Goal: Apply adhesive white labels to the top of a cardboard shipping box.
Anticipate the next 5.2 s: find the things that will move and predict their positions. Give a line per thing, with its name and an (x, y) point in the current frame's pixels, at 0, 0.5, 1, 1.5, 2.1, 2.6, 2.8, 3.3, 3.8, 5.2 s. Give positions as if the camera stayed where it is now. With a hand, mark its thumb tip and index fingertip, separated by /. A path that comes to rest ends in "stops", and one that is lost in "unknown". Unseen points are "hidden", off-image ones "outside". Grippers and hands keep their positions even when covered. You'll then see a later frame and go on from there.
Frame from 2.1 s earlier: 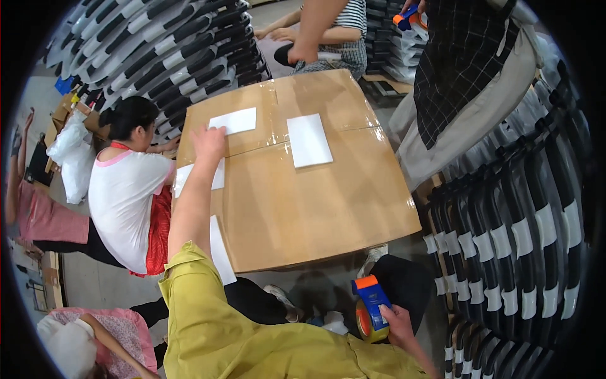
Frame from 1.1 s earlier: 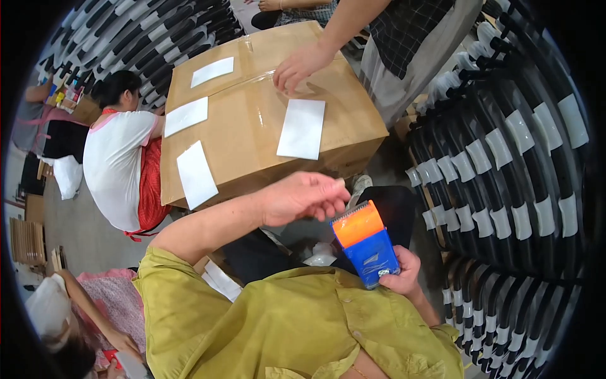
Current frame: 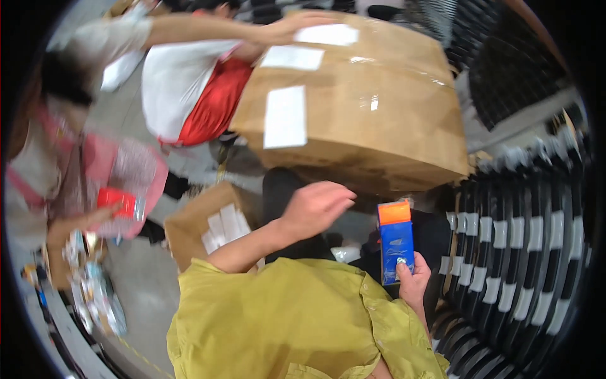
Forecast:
blue and orange tape dispenser: (396, 242) (364, 234) (362, 227) (353, 224) (355, 221) (361, 224) (362, 221) (357, 224) (419, 231) (420, 231)
white foam label sheet: hidden hidden hidden hidden hidden hidden hidden hidden (401, 134) (381, 106)
bunch of white foam sheets: hidden hidden hidden hidden (242, 233) (257, 227) (254, 224) (203, 198) (412, 126) (405, 78)
left hand: (349, 205)/(349, 197) (245, 275)/(242, 276) (269, 259)/(259, 265) (269, 263)/(264, 267) (246, 236)/(244, 238) (244, 218)/(244, 228) (250, 216)/(246, 220) (198, 209)/(197, 195) (403, 121)/(395, 108) (373, 132)/(389, 126)
right hand: (397, 265)/(398, 255) (370, 243)/(373, 242) (364, 234)/(372, 235) (353, 230)/(362, 231) (347, 225)/(353, 226) (351, 226)/(359, 224) (353, 225)/(360, 225) (364, 239)/(367, 234) (418, 249)/(420, 244) (416, 253)/(418, 247)

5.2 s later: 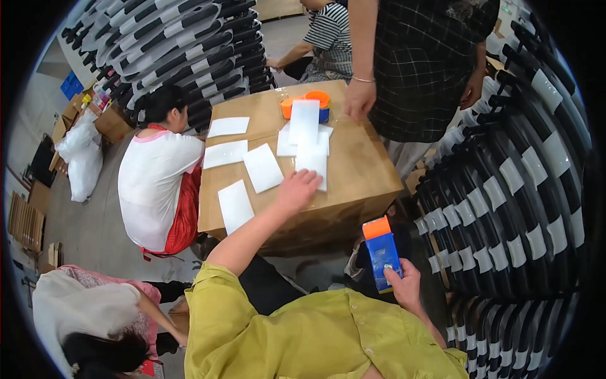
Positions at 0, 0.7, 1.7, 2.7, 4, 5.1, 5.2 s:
blue and orange tape dispenser: (382, 252) (369, 254) (351, 253) (354, 240) (365, 246) (358, 235) (356, 233)
white foam label sheet: (311, 168) (324, 181) stops
left hand: (311, 194)/(322, 182) (339, 203)/(338, 189) (324, 199)/(330, 225) (340, 198)/(339, 202) (314, 215)/(317, 224) (217, 243)/(191, 223) (217, 239)/(187, 217)
right hand: (386, 271)/(387, 265) (378, 283)/(379, 264) (359, 283)/(363, 262) (364, 264)/(364, 251) (373, 258)/(373, 255) (372, 241)/(368, 238) (371, 240)/(367, 238)

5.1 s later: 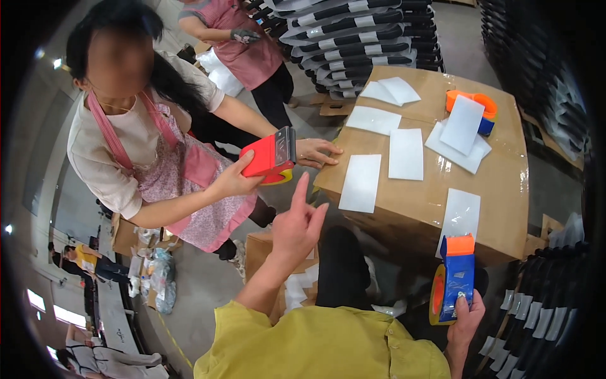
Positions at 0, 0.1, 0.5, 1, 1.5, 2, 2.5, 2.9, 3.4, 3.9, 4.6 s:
blue and orange tape dispenser: (454, 280) (456, 276) (465, 273) (470, 296) (465, 312) (465, 310) (461, 320) (454, 327) (439, 327) (426, 310) (429, 306)
white foam label sheet: (460, 216) (460, 216) (460, 216) (460, 216) (480, 223) (481, 222) (486, 208) (479, 200) (465, 366) (472, 288) (430, 202)
left hand: (323, 209)/(306, 178) (326, 204)/(305, 169) (353, 218)/(351, 200) (446, 249)/(467, 236) (459, 219)/(472, 211) (471, 240)/(464, 250) (482, 236)/(478, 238) (482, 237)/(483, 241) (472, 335)/(469, 323) (454, 258)/(461, 249) (408, 213)/(418, 195)
right hand: (461, 296)/(460, 289) (461, 295)/(459, 288) (461, 296)/(462, 289) (463, 308)/(462, 302) (463, 325)/(462, 319) (464, 323)/(461, 315) (444, 344)/(454, 332) (452, 351)/(457, 339) (471, 311)/(465, 307) (456, 304)/(448, 304) (450, 299)/(443, 300)

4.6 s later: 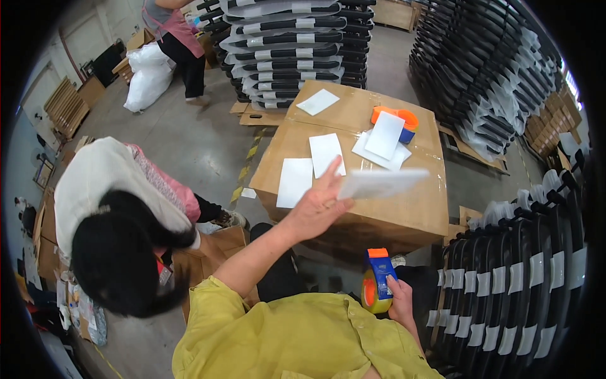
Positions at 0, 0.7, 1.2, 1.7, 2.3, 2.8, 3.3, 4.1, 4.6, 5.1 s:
blue and orange tape dispenser: (379, 280) (376, 263) (381, 269) (401, 284) (436, 188) (430, 174) stops
white foam label sheet: (326, 153) (326, 153) (342, 173) (354, 187) (363, 181) (361, 188) (349, 174) (357, 182) (354, 145) (344, 150)
white foam label sheet: (382, 183) (296, 133) (309, 137) stops
white foam label sheet: (384, 135) (384, 135) (384, 135) (384, 135) (384, 135) (384, 138) (389, 152) (396, 175) stops
left hand: (350, 202)/(356, 187) (279, 140)/(279, 131) (354, 204)/(349, 181) (359, 216)/(365, 205) (374, 209)/(373, 192) (337, 179)/(339, 165) (344, 178)/(346, 162) (312, 154)/(312, 145) (297, 210)/(299, 188) (291, 213)/(299, 200)
right hand: (390, 278)/(383, 280) (386, 272)/(381, 275) (387, 280)/(380, 281) (404, 291)/(397, 290) (426, 201)/(441, 204) (396, 141)/(408, 143) (396, 142)/(396, 142) (360, 177)/(365, 164) (366, 132)/(361, 127) (354, 136)/(350, 132)

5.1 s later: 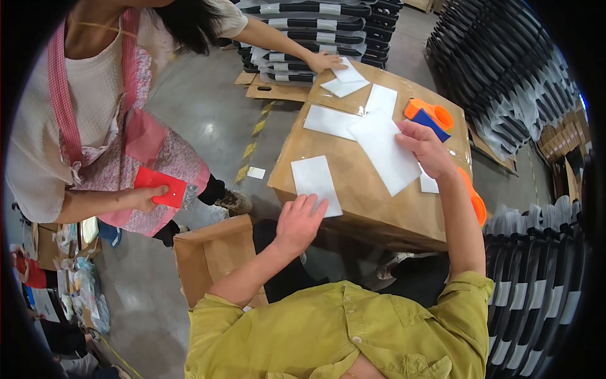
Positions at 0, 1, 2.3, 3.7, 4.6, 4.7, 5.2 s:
blue and orange tape dispenser: (475, 203) (470, 200) (454, 308) (467, 260) (434, 316) (433, 296) (440, 289)
white foam label sheet: (315, 185) (298, 174) stops
white foam label sheet: (384, 152) (349, 158) (356, 166) stops
white foam label sheet: (429, 182) (429, 182) (429, 182) (429, 182) (450, 326) outside (450, 79)
left hand: (317, 216)/(326, 202) (402, 196)/(407, 175) (468, 278)/(460, 278) (420, 175)/(413, 167) (439, 298)/(444, 297) (435, 335)/(441, 338) (435, 82)/(435, 72)
right hand: (398, 137)/(391, 130) (457, 211)/(474, 205) (431, 328)/(445, 307) (454, 271)/(444, 264) (435, 318)/(429, 312) (433, 302)/(425, 299) (439, 306)/(431, 303)

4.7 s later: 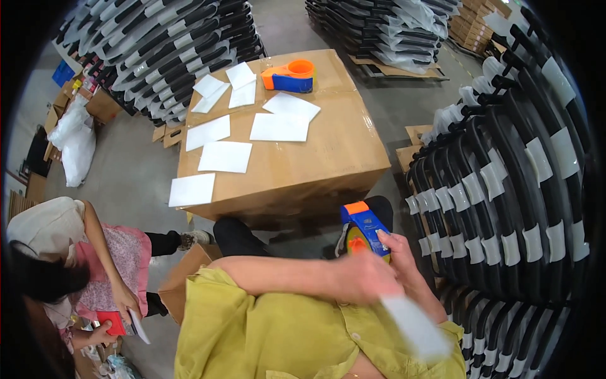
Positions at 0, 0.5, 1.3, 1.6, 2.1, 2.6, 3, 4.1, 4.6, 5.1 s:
blue and orange tape dispenser: (365, 233) (380, 229) (389, 226) (401, 232) (380, 251) (351, 248) (326, 240) (333, 232) (342, 251) (365, 244)
white foam label sheet: (417, 327) (294, 32) (284, 61) stops
white foam label sheet: (279, 128) (279, 128) (290, 134) (293, 160) (306, 164) (306, 164) (306, 164) (306, 164) (301, 152) (376, 92)
left hand: (384, 274)/(392, 274) (279, 44)/(276, 35) (277, 139)/(291, 116) (272, 159)/(302, 146) (367, 206)/(366, 213) (336, 212)/(336, 215) (314, 194)/(308, 206) (287, 192)/(297, 214) (314, 175)/(317, 177) (359, 106)/(353, 101)
right hand: (382, 239)/(374, 240) (396, 239)/(388, 241) (405, 233)/(397, 235) (416, 244)/(405, 238) (392, 282)/(391, 263) (361, 279)/(364, 260) (335, 273)/(336, 261) (346, 247)/(339, 244) (356, 271)/(350, 266) (380, 247)/(371, 248)

